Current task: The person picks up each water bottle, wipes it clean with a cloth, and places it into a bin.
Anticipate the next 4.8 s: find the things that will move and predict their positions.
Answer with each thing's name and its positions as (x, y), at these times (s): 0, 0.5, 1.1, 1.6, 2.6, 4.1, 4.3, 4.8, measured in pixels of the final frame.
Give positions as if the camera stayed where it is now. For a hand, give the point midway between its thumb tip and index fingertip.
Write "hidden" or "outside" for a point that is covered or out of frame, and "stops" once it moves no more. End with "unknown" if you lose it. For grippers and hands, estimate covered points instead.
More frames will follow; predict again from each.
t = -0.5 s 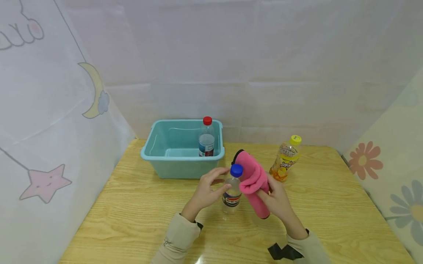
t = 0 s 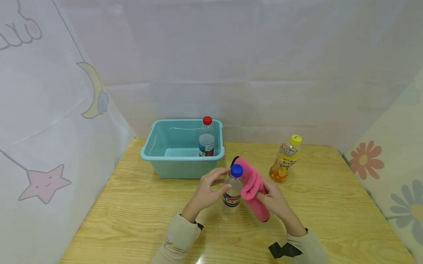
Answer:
blue-capped Pepsi bottle: (233, 193) (233, 193) (233, 193) (233, 193) (233, 192) (214, 191) (210, 190) (199, 188)
pink cloth with black trim: (251, 188) (250, 196) (250, 202) (258, 203) (269, 212) (281, 216) stops
right hand: (256, 187) (251, 191) (248, 196) (260, 198) (272, 206) (251, 179) (246, 174) (234, 162)

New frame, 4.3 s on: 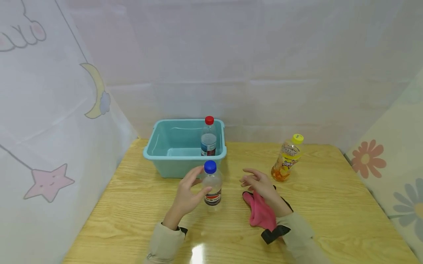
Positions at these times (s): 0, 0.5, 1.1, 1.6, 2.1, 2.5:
blue-capped Pepsi bottle: (212, 189) (201, 187) (193, 181) (184, 165) (183, 136) (179, 122)
left hand: (212, 179) (200, 177) (191, 170) (179, 154) (177, 123) (175, 108)
right hand: (247, 173) (236, 161) (228, 152) (225, 152) stops

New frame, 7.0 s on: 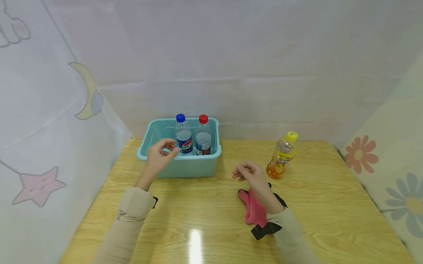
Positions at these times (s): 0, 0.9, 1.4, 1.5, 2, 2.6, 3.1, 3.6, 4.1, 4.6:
pink cloth with black trim: (258, 210) (258, 210) (258, 210) (258, 210) (263, 211) (262, 212) (277, 221) (287, 220) (287, 219) (291, 216)
yellow-capped drink bottle: (282, 156) (282, 156) (282, 156) (282, 156) (282, 156) (282, 156) (282, 156) (283, 155) (278, 157) (274, 163)
left hand: (182, 146) (204, 179) (222, 179) (227, 177) (259, 166) (275, 152) (282, 151) (292, 146) (287, 149) (283, 154)
right hand: (241, 168) (263, 198) (262, 206) (262, 207) (260, 208) (261, 210) (275, 217) (285, 215) (288, 213) (294, 211)

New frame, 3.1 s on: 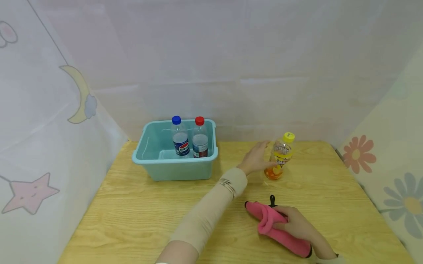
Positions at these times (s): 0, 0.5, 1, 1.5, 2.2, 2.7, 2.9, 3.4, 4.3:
pink cloth with black trim: (274, 225) (284, 224) (285, 223) (289, 220) (293, 216) (297, 205) (298, 201) (292, 195) (269, 188)
yellow-capped drink bottle: (280, 157) (280, 157) (275, 159) (271, 165) (264, 171) (257, 178) (253, 180) (245, 187) (238, 194)
left hand: (280, 152) (290, 147) (285, 150) (281, 155) (273, 163) (266, 170) (261, 172) (252, 179) (244, 186)
right hand: (273, 219) (283, 217) (286, 215) (292, 213) (300, 208) (305, 200) (309, 197) (303, 195) (281, 190)

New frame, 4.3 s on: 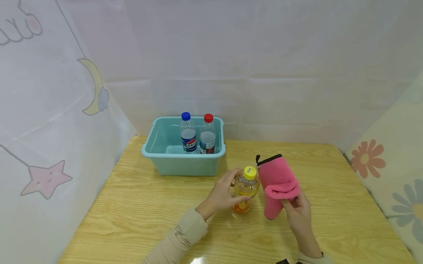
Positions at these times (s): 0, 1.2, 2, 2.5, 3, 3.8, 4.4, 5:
pink cloth with black trim: (278, 185) (264, 194) (258, 205) (257, 209) (263, 203) (273, 185) (268, 184) (264, 188)
right hand: (288, 189) (268, 194) (264, 197) (262, 200) (270, 198) (282, 190) (277, 187) (270, 188)

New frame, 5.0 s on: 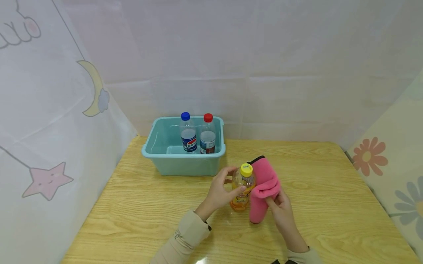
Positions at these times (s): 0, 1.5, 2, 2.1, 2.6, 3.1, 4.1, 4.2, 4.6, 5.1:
pink cloth with black trim: (264, 188) (257, 203) (258, 207) (258, 208) (262, 203) (270, 189) (264, 178) (264, 179) (262, 183) (262, 188)
right hand: (270, 188) (263, 195) (263, 199) (263, 199) (268, 199) (278, 188) (272, 180) (272, 180) (270, 184) (269, 186)

